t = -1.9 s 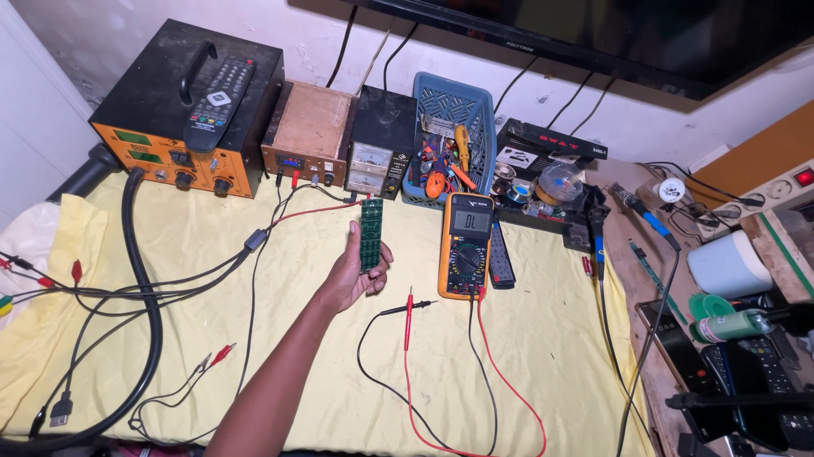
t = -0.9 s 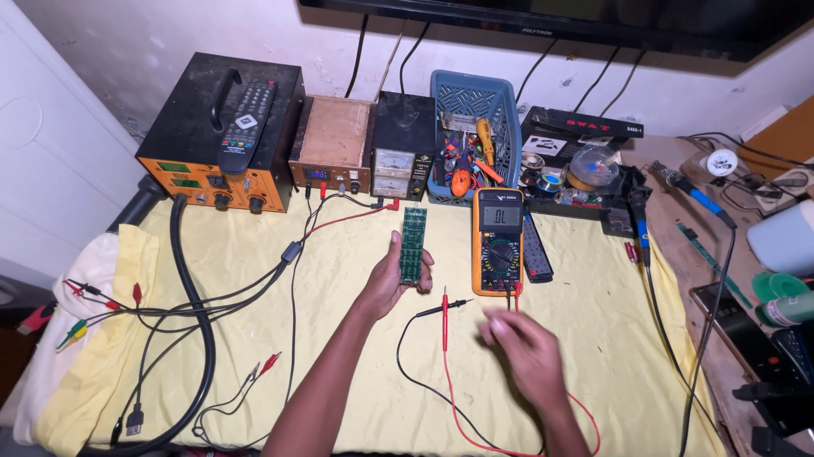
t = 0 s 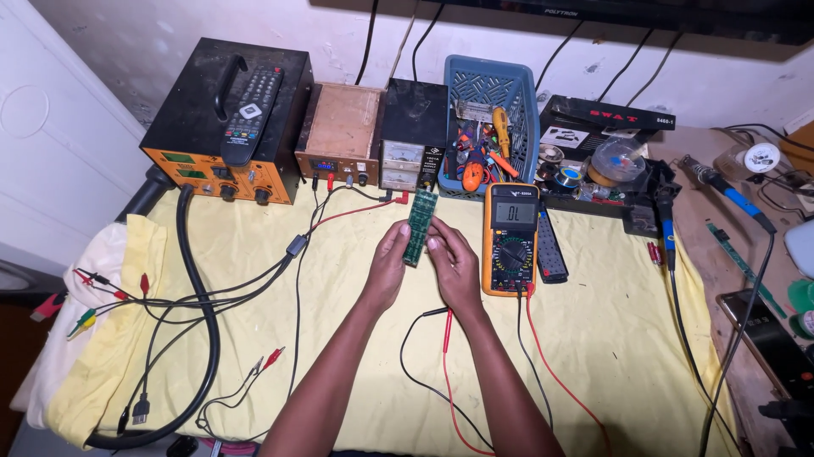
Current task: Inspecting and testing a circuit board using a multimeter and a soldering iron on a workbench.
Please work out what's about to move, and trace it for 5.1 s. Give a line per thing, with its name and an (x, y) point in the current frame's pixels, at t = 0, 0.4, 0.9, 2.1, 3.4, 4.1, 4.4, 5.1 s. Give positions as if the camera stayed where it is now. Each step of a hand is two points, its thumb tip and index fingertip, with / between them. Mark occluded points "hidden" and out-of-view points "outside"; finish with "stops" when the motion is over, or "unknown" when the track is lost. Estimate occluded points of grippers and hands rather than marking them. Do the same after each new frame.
green circuit board: (420, 227) (441, 218) (438, 213) (428, 206) (436, 150) stops
left hand: (408, 224)/(422, 217) (429, 245)/(432, 229) (428, 246)/(430, 229) (423, 240)/(423, 225) (459, 170)/(441, 138) (462, 152)/(434, 126) (463, 152)/(431, 128) (458, 153)/(429, 131)
right hand: (432, 240)/(430, 218) (447, 239)/(438, 235) (450, 238)/(442, 226) (446, 249)/(431, 238) (475, 216)/(463, 208) (498, 185)/(499, 170) stops

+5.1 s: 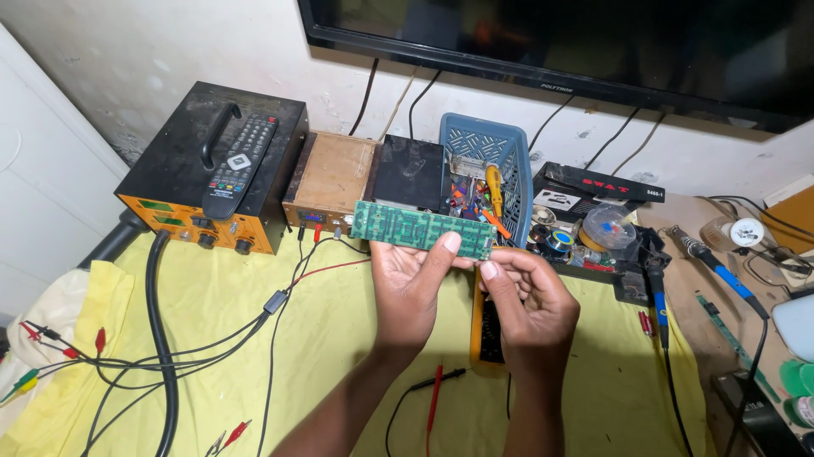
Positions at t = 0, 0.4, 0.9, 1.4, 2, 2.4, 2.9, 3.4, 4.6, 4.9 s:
green circuit board: (425, 230) (448, 229) (450, 230) (440, 229) (447, 231) (447, 230) (411, 210) (396, 203) (430, 211) (433, 212)
left hand: (452, 238)/(422, 210) (456, 236)/(428, 243) (460, 237)/(451, 222) (466, 237)/(440, 206) (473, 240)/(448, 211) (472, 242)/(448, 211) (435, 226)/(410, 206) (420, 215)/(393, 196) (451, 229)/(440, 216) (452, 232)/(445, 222)
right hand: (488, 268)/(490, 253) (505, 268)/(492, 258) (508, 266)/(492, 255) (515, 260)/(500, 247) (520, 260)/(503, 249) (518, 260)/(501, 248) (497, 265)/(536, 207) (462, 270)/(492, 208) (486, 255)/(473, 245) (484, 259)/(469, 253)

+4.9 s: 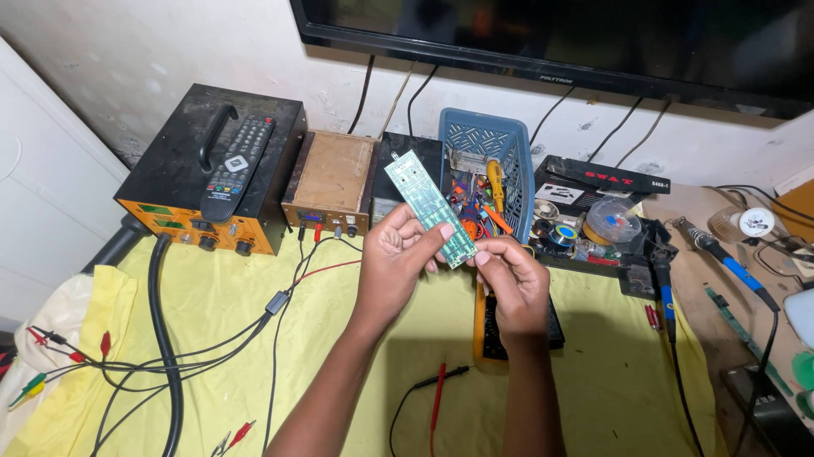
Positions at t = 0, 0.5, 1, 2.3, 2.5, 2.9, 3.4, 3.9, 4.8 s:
green circuit board: (431, 209) (429, 211) (429, 210) (434, 209) (459, 233) (453, 251) (449, 253) (444, 258) (444, 260)
left hand: (451, 229)/(443, 219) (448, 227)/(441, 217) (448, 226)/(441, 218) (450, 237)/(447, 224) (468, 261)/(467, 232) (435, 225)/(435, 202) (434, 224)/(434, 204) (433, 226)/(433, 212) (434, 225)/(436, 210)
right hand: (484, 256)/(469, 250) (474, 263)/(464, 257) (473, 261)/(465, 257) (486, 252)/(470, 243) (484, 252)/(473, 242) (472, 262)/(465, 262) (463, 266)/(457, 268) (460, 272)/(454, 273) (458, 277)/(453, 279)

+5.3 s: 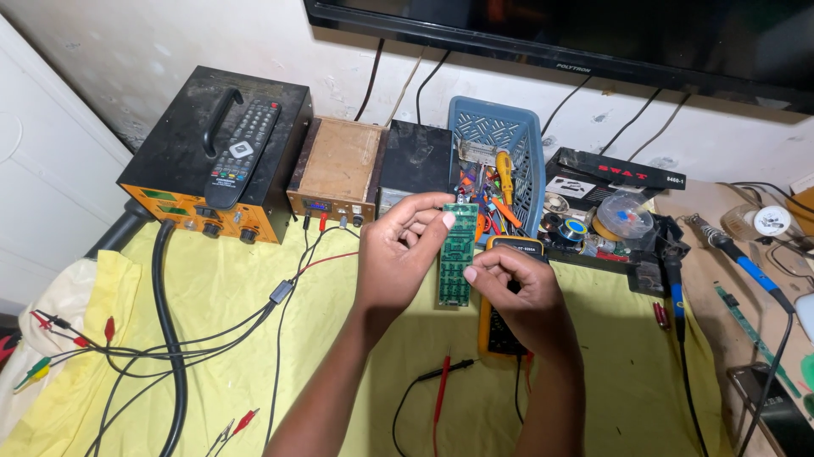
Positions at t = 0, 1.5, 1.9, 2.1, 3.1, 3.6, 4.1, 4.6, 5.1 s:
green circuit board: (457, 254) (476, 265) (446, 306) (422, 333) (404, 357) (404, 357) (404, 357) (408, 350) (405, 338)
red multimeter probe: (441, 387) (441, 387) (441, 387) (445, 393) (458, 370) (450, 348) (449, 349) (435, 340) (466, 354)
black multimeter probe: (445, 369) (445, 369) (445, 369) (445, 369) (439, 384) (425, 332) (395, 310) (392, 313) (394, 322)
left hand: (450, 221)/(453, 201) (472, 245)/(461, 182) (441, 276)/(435, 229) (422, 300)/(418, 267) (427, 344)/(440, 337) (415, 325)/(431, 319) (400, 302)/(396, 292) (410, 329)/(418, 314) (417, 341)/(425, 332)
right hand: (471, 273)/(466, 274) (464, 276)/(460, 248) (469, 359)/(458, 339) (441, 402)/(441, 372) (448, 391)/(444, 379) (455, 357)/(444, 337) (436, 361)/(439, 347) (409, 359)/(425, 343) (465, 353)/(452, 333)

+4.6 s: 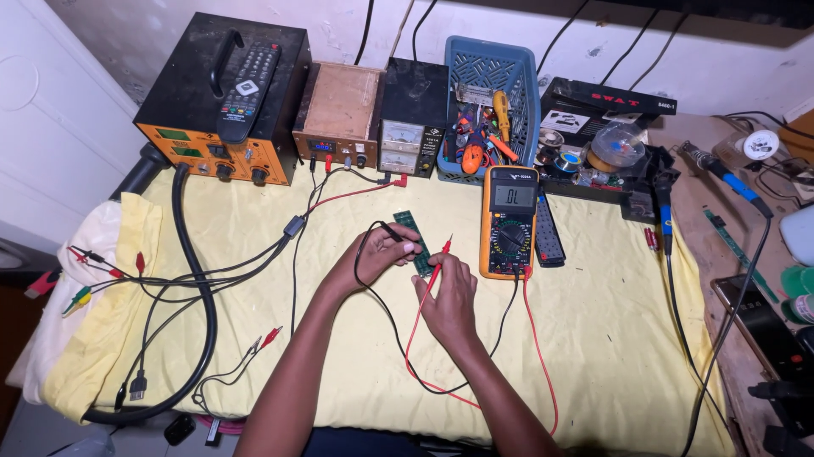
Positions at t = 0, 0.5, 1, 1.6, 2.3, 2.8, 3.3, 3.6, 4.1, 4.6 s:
red multimeter probe: (439, 263) (467, 269) (466, 280) stops
black multimeter probe: (398, 237) (400, 245) (403, 252) stops
left hand: (415, 248)/(422, 238) (423, 259)/(429, 253) (425, 269)/(428, 265) stops
right hand: (415, 282)/(430, 266) (466, 267)/(454, 253) (463, 263)/(452, 274) (456, 267)/(448, 276) stops

